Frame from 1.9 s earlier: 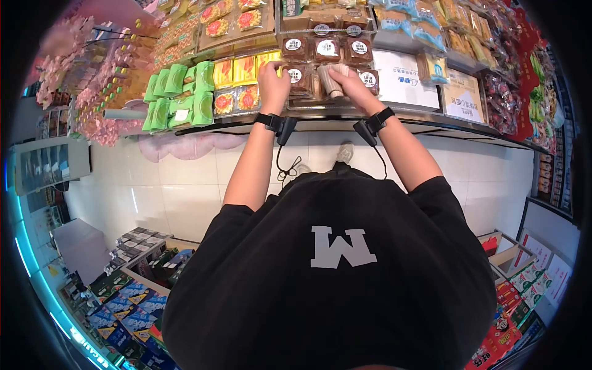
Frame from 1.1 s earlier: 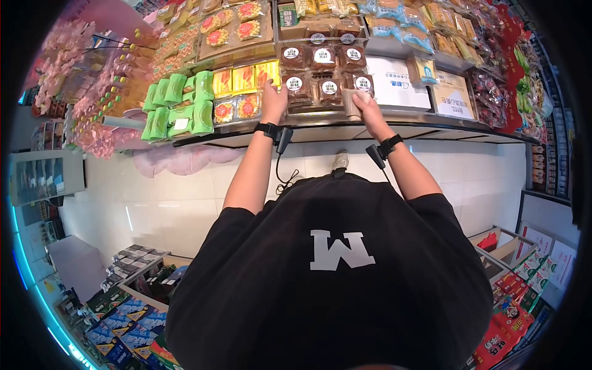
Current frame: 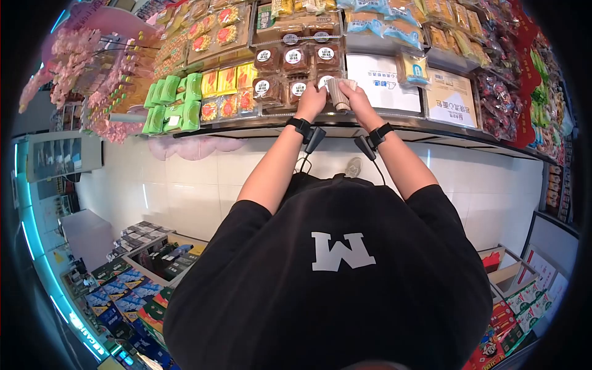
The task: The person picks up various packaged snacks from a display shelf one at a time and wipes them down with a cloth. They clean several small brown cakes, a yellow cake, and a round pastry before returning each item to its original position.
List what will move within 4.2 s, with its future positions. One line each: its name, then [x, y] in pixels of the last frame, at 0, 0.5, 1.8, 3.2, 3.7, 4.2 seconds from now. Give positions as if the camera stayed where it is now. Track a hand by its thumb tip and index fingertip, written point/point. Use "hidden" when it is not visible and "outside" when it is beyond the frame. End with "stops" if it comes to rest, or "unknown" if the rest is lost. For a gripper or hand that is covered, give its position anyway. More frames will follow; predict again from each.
beige striped cloth: [339, 93] [321, 85] [303, 65] [292, 65] [287, 74] [309, 54]
wrapped brown cake with round white label: [327, 87] [302, 77] [285, 83] [277, 65] [269, 52] [278, 58]
left hand: [324, 86]/[316, 85] [281, 66]/[307, 67] [264, 66]/[290, 60] [247, 54]/[284, 54] [244, 48]/[281, 40] [259, 49]/[285, 44]
right hand: [340, 82]/[334, 83] [322, 72]/[316, 72] [317, 68]/[295, 54] [299, 70]/[289, 52] [295, 77]/[286, 61] [303, 59]/[306, 44]

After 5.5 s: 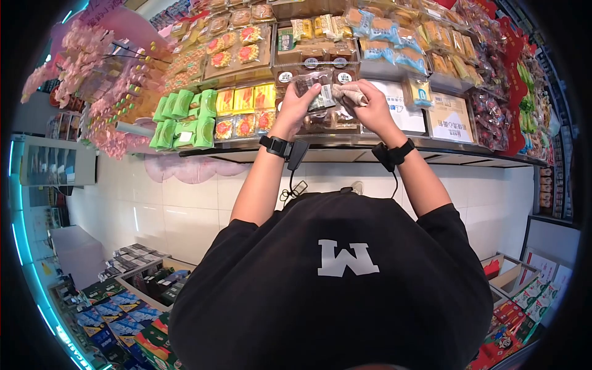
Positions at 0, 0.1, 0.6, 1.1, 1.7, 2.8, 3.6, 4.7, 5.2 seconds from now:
beige striped cloth: [350, 93] [357, 82] [342, 85] [348, 80] [332, 89] [326, 95] [335, 102] [349, 91] [350, 90]
wrapped brown cake with round white label: [316, 92] [319, 94] [326, 91] [325, 92] [324, 102] [319, 83] [321, 82] [326, 90] [324, 95]
left hand: [319, 85]/[316, 81] [325, 90]/[309, 79] [337, 101]/[325, 80] [338, 102]/[322, 82] [328, 91]/[324, 85] [301, 73]/[322, 68] [293, 71]/[324, 70] [320, 74]/[333, 81] [321, 80]/[330, 85]
right hand: [349, 101]/[343, 88] [357, 92]/[353, 74] [348, 90]/[337, 73] [355, 87]/[347, 71] [341, 94]/[334, 78] [331, 100]/[324, 84] [342, 108]/[331, 91] [345, 88]/[345, 78] [347, 94]/[347, 82]

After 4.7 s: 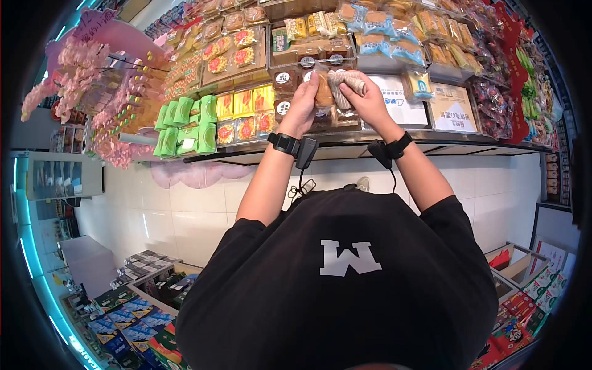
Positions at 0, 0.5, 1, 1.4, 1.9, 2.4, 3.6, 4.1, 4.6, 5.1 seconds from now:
beige striped cloth: [345, 89] [346, 88] [342, 94] [340, 98] [335, 105] [332, 105] [364, 108] [375, 113] [368, 116] [376, 115]
wrapped brown cake with round white label: [322, 89] [321, 94] [315, 89] [317, 97] [316, 105] [315, 107] stops
wrapped brown cake with round white label: [347, 114] [347, 114] [347, 114] hidden hidden hidden [351, 107] [368, 103] [359, 109] [366, 104]
left hand: [314, 74]/[329, 79] [316, 80]/[326, 84] [307, 79]/[316, 84] [317, 86]/[305, 85] [318, 99]/[310, 102] [315, 106]/[304, 95] [354, 97]/[348, 103] [359, 106]/[353, 98] [352, 108]/[347, 105] [357, 108]/[356, 103]
right hand: [340, 86]/[340, 76] [343, 92]/[342, 79] [345, 98]/[338, 84] [338, 88]/[332, 87] [333, 97]/[329, 96] [331, 98]/[327, 96] [357, 108]/[353, 108] [375, 106]/[377, 105] [366, 111]/[368, 110] [375, 109]/[377, 109]

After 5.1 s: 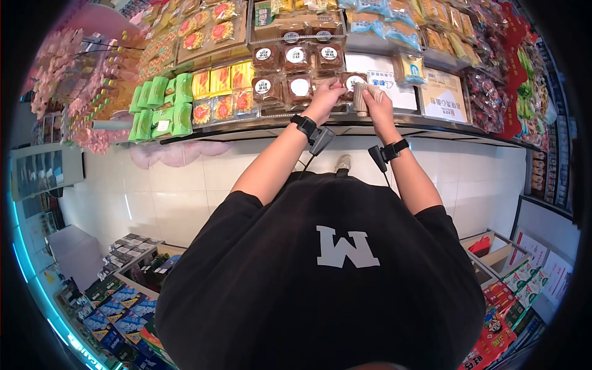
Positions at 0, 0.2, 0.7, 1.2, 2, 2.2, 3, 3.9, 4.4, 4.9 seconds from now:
beige striped cloth: [364, 98] [366, 102] [353, 99] [358, 105] [362, 71] [338, 75] [343, 66] [312, 99] [335, 79] [344, 90]
wrapped brown cake with round white label: [354, 86] [356, 90] [345, 91] [351, 92] [335, 76] [325, 79] [324, 72] [310, 61] [309, 67] [315, 80]
left hand: [343, 89]/[343, 84] [350, 95]/[348, 92] [338, 89]/[338, 88] [343, 94]/[346, 91] [308, 52]/[334, 47] [310, 50]/[336, 47] [305, 50]/[327, 44] [280, 52]/[319, 55] [290, 51]/[316, 46] [322, 69]/[321, 70]
right hand: [363, 91]/[366, 91] [366, 95]/[368, 95] [352, 95]/[356, 92] [358, 100]/[361, 98] [363, 66]/[364, 55] [345, 78]/[336, 60] [350, 72]/[342, 52] [327, 101]/[312, 86] [332, 71]/[331, 65] [349, 80]/[338, 77]

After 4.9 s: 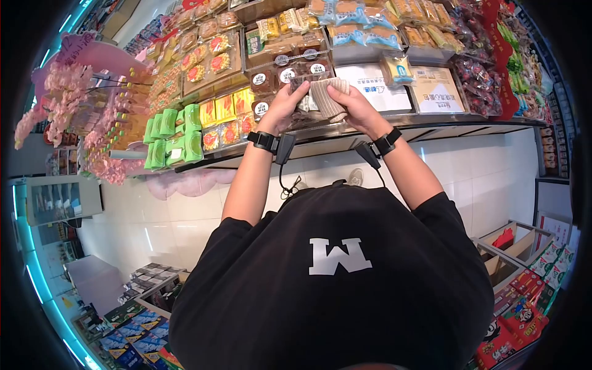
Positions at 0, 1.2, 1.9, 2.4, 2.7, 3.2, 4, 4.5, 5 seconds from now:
beige striped cloth: [327, 97] [325, 77] [325, 67] [330, 70] [319, 78] [311, 81] [309, 94] [328, 88] [325, 97]
wrapped brown cake with round white label: [303, 94] [305, 87] [303, 81] [305, 85] [299, 89] [300, 90] [297, 83] [297, 86] [308, 89]
left hand: [307, 83]/[308, 84] [303, 79]/[296, 74] [308, 92]/[298, 69] [308, 88]/[300, 75] [283, 72]/[308, 73] [283, 73]/[309, 73] [271, 75]/[304, 74] [271, 74]/[302, 70] [302, 77]/[310, 79]
right hand: [329, 87]/[320, 87] [327, 79]/[325, 65] [332, 72]/[322, 59] [323, 72]/[324, 61] [315, 77]/[319, 67] [309, 81]/[311, 69] [315, 100]/[310, 85] [328, 95]/[326, 81] [322, 101]/[321, 88]

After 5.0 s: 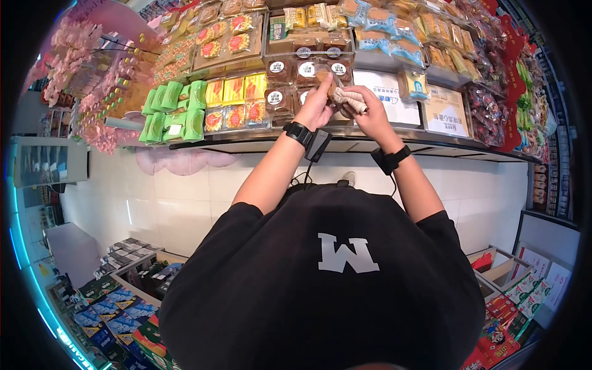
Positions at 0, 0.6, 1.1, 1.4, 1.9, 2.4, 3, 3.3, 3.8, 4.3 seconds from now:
beige striped cloth: [350, 100] [370, 96] [366, 102] [371, 108] [373, 104] [360, 107] [355, 106] [360, 113] [354, 117] [367, 165]
wrapped brown cake with round white label: [329, 87] [341, 92] [337, 106] [332, 106] [343, 103] [339, 106] stops
left hand: [328, 75]/[335, 78] [348, 85]/[337, 74] [346, 99]/[344, 95] [342, 98]/[332, 93] [347, 93]/[335, 84] [346, 107]/[334, 96] [333, 105]/[334, 103] [285, 103]/[288, 100] [232, 218]/[235, 215] [212, 219]/[215, 217]
right hand: [346, 103]/[348, 90] [366, 92]/[367, 86] [363, 102]/[362, 92] [368, 111]/[367, 99] [371, 100]/[366, 96] [357, 102]/[355, 101] [353, 100]/[349, 99] [356, 107]/[356, 106] [351, 118]/[356, 114] [366, 160]/[373, 160]

